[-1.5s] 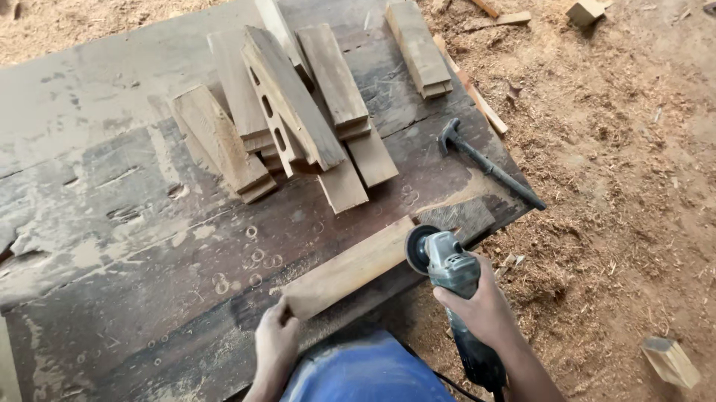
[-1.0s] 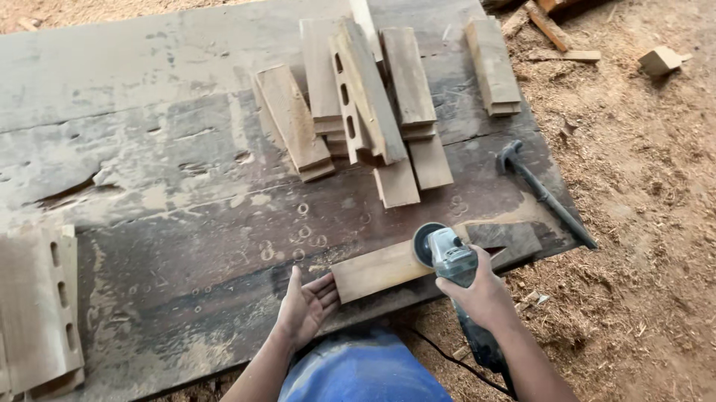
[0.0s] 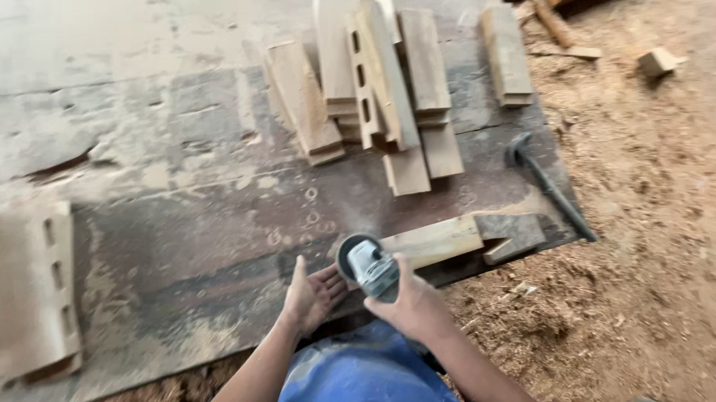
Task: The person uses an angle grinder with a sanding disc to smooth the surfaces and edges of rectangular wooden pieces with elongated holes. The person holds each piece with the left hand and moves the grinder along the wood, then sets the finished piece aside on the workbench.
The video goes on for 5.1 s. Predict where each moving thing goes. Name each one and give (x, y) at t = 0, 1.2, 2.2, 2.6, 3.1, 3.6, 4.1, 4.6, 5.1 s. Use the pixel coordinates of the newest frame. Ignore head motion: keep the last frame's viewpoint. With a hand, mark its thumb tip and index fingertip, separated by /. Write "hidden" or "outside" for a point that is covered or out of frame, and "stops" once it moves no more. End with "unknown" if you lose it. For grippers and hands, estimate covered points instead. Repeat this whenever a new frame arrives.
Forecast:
teal angle grinder with sanding disc: (388, 290) (454, 271) (475, 264) (471, 257) (469, 259) (467, 261) (465, 263) (389, 287) (398, 290)
pale wooden plank with tenon ends: (414, 247) (425, 256) (427, 228) stops
left hand: (298, 256)/(345, 264) (322, 271)/(324, 266) (466, 271)/(466, 288) (464, 271)/(458, 281) unknown
right hand: (371, 300)/(401, 255) (439, 281)/(472, 253) (481, 271)/(504, 253) (492, 265)/(513, 249) unknown

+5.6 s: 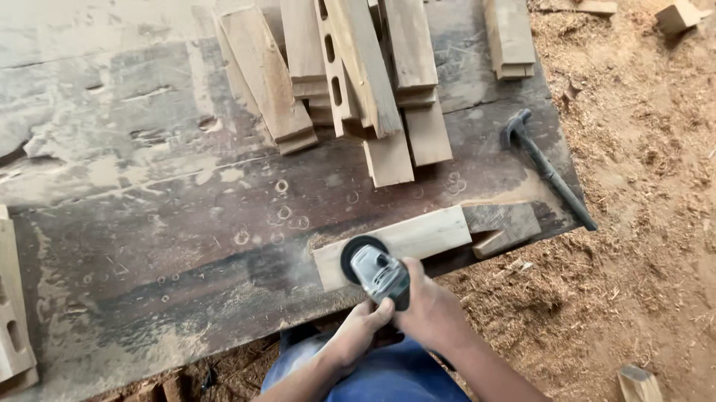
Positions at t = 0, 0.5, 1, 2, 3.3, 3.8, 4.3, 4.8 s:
teal angle grinder with sanding disc: (393, 290) (491, 275) (387, 287) (407, 297) (593, 338) (531, 321) (478, 295) (389, 309)
pale wooden plank with tenon ends: (395, 246) (395, 246) (395, 246) (395, 246) (452, 271) (449, 270) (411, 271) (410, 264)
left hand: (390, 301)/(401, 304) (486, 271)/(479, 289) (383, 299)/(395, 299) (401, 307)/(407, 315) (349, 280)/(330, 277) (347, 282)/(335, 261) (348, 276)/(351, 241) (350, 270)/(354, 235)
right hand: (388, 302)/(408, 262) (476, 274)/(510, 249) (385, 302)/(406, 256) (422, 311)/(443, 263) (575, 322)/(609, 313) (506, 319)/(546, 283) (448, 294)/(494, 249) (370, 326)/(406, 263)

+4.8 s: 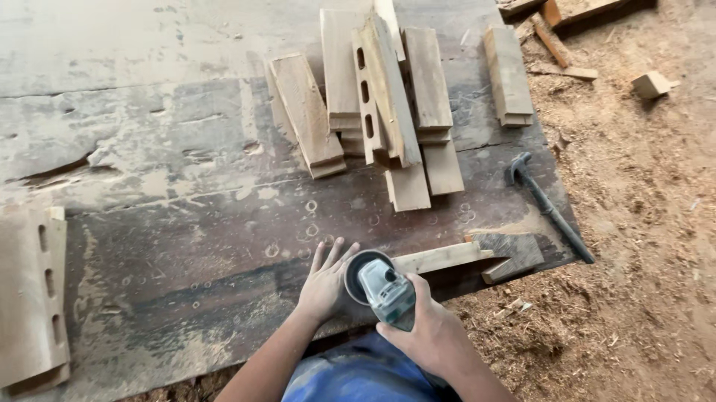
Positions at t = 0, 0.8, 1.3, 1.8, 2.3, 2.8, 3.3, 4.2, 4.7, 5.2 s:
teal angle grinder with sanding disc: (398, 309) (455, 299) (514, 305) (488, 297) (476, 311) (501, 310) (395, 304) (501, 304) (451, 298) (470, 295)
pale wooden plank with tenon ends: (423, 262) (408, 269) (413, 266) (401, 267) (395, 268) (403, 270) (413, 262) (409, 268) (406, 266) (400, 268)
right hand: (382, 324)/(413, 269) (433, 309)/(472, 273) (484, 301)/(533, 278) (465, 303)/(506, 278) (458, 318)/(496, 290) (475, 305)/(516, 283) (381, 320)/(412, 274) (481, 306)/(521, 279) (435, 310)/(469, 278) (452, 308)/(485, 275)

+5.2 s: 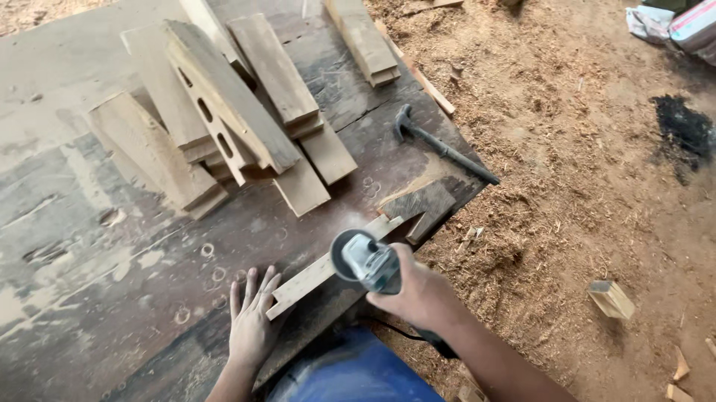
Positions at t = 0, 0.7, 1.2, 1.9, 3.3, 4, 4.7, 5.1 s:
teal angle grinder with sanding disc: (384, 276) (437, 253) (317, 323) (395, 287) (378, 294) (428, 225) (505, 234) (503, 249)
pale wooden plank with tenon ends: (333, 265) (337, 257) (341, 254) (336, 274) (325, 262) (332, 263) (330, 276) (333, 279)
left hand: (288, 306)/(276, 275) (285, 305)/(280, 273) (292, 309)/(279, 272) (277, 310)/(280, 282) (298, 307)/(278, 289) (301, 317)/(283, 301) (292, 323)/(272, 291) (361, 271)/(357, 232)
right hand: (370, 299)/(392, 248) (414, 259)/(444, 218) (309, 349)/(323, 281) (378, 309)/(394, 250) (361, 324)/(371, 248) (411, 239)/(424, 185) (508, 228)/(486, 211) (503, 251)/(491, 226)

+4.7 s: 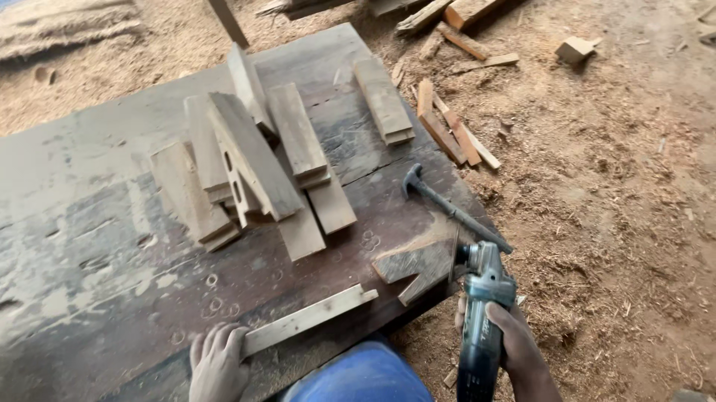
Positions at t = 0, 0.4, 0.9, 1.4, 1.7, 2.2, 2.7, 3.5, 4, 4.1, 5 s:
teal angle grinder with sanding disc: (486, 313) (483, 329) (466, 343) (432, 337) (425, 327) (424, 327) (432, 341) (446, 338) (424, 343) stops
pale wooden plank with tenon ends: (308, 318) (305, 322) (316, 345) (315, 331) (315, 333) (314, 332) (314, 332) (313, 335) stops
left hand: (259, 356)/(249, 320) (335, 320)/(341, 280) (343, 350)/(344, 301) (359, 342)/(336, 290) (358, 344)/(338, 290) (359, 343)/(338, 289) (360, 338)/(338, 288) (344, 339)/(350, 289) (344, 332)/(353, 289) stops
right hand: (484, 306)/(473, 282) (477, 332)/(479, 301) (454, 353)/(464, 314) (435, 323)/(413, 323) (425, 314)/(409, 312) (422, 311)/(406, 316) (430, 324)/(415, 328) (423, 352)/(455, 303) (402, 359)/(435, 308) stops

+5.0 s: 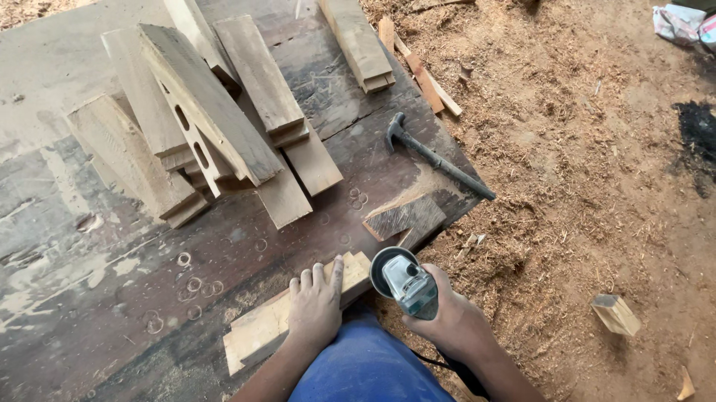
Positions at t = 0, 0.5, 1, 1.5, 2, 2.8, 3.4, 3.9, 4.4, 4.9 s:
teal angle grinder with sanding disc: (420, 301) (423, 298) (437, 293) (402, 283) (400, 282) (402, 278) (409, 277) (429, 292) (411, 292) (411, 292)
pale wooden plank with tenon ends: (299, 313) (302, 311) (288, 311) (279, 296) (279, 295) (278, 292) (278, 287) (282, 285) (289, 300) (289, 299)
left hand: (329, 300)/(336, 255) (330, 299)/(339, 254) (335, 297)/(330, 266) (341, 284)/(321, 263) (341, 283)/(323, 262) (343, 283)/(321, 262) (343, 281)/(319, 262) (340, 299)/(322, 239) (344, 304)/(327, 248) (344, 303)/(328, 248)
right hand: (405, 320)/(430, 263) (407, 318)/(429, 261) (413, 308)/(447, 253) (386, 306)/(412, 246) (384, 303)/(409, 242) (388, 300)/(410, 241) (393, 297)/(416, 242) (411, 310)/(442, 257) (397, 316)/(420, 253) (397, 315)/(418, 254)

